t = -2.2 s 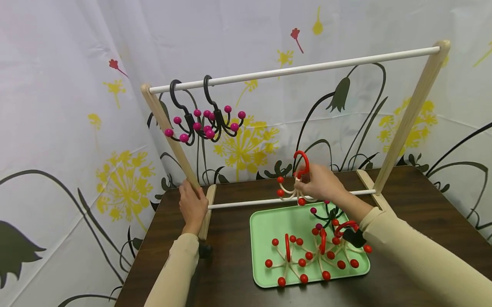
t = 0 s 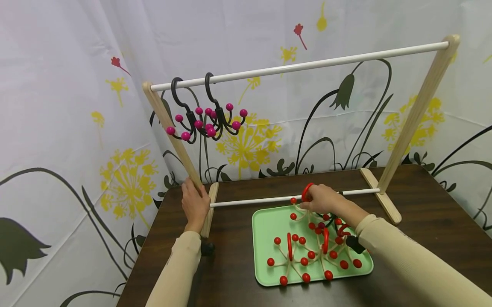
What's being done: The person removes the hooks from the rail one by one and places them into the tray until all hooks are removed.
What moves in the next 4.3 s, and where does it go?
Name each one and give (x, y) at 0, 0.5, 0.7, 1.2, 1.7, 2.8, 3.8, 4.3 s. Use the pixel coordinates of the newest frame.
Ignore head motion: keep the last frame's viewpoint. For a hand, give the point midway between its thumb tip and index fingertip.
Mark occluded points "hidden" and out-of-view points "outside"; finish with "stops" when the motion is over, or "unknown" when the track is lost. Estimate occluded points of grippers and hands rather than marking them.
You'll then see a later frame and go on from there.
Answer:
black hook with pink balls: (220, 116) (220, 116) (220, 116) (220, 116) (220, 116) (232, 116) (263, 112) (269, 105)
right hand: (294, 207) (292, 210) (293, 209) (297, 213) (295, 199) (227, 122) (252, 115) (256, 110)

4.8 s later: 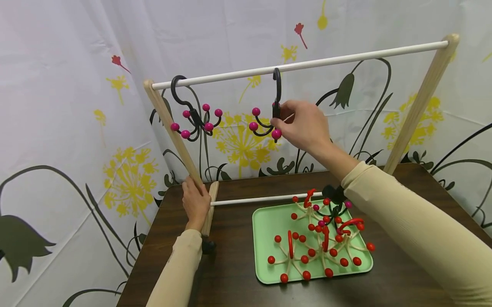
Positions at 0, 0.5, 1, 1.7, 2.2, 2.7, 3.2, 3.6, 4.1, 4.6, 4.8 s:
black hook with pink balls: (276, 113) (274, 172) (279, 200) (279, 218) (279, 228) stops
right hand: (264, 119) (260, 174) (264, 200) (266, 218) (267, 225) (269, 229) (271, 225) (274, 224) (267, 201) (219, 138) (207, 133)

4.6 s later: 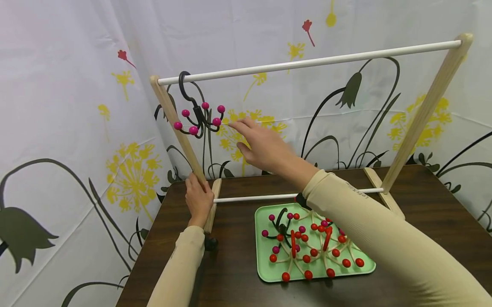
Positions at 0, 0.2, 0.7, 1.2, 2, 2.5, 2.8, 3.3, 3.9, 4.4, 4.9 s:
black hook with pink balls: (198, 113) (198, 113) (217, 112) (246, 111) (252, 106) (263, 105) (265, 131) (272, 177) (278, 198) (276, 203) (275, 202)
right hand: (224, 135) (212, 130) (214, 122) (237, 113) (243, 110) (250, 111) (252, 133) (258, 179) (265, 197) (263, 200) (261, 198)

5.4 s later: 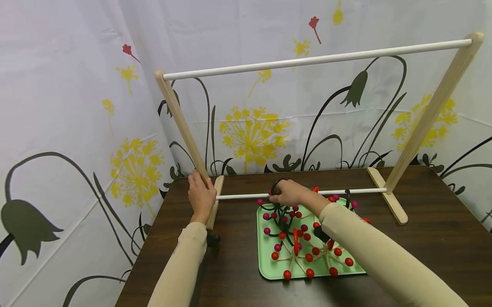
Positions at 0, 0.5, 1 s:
black hook with pink balls: (277, 202) (276, 206) (277, 212)

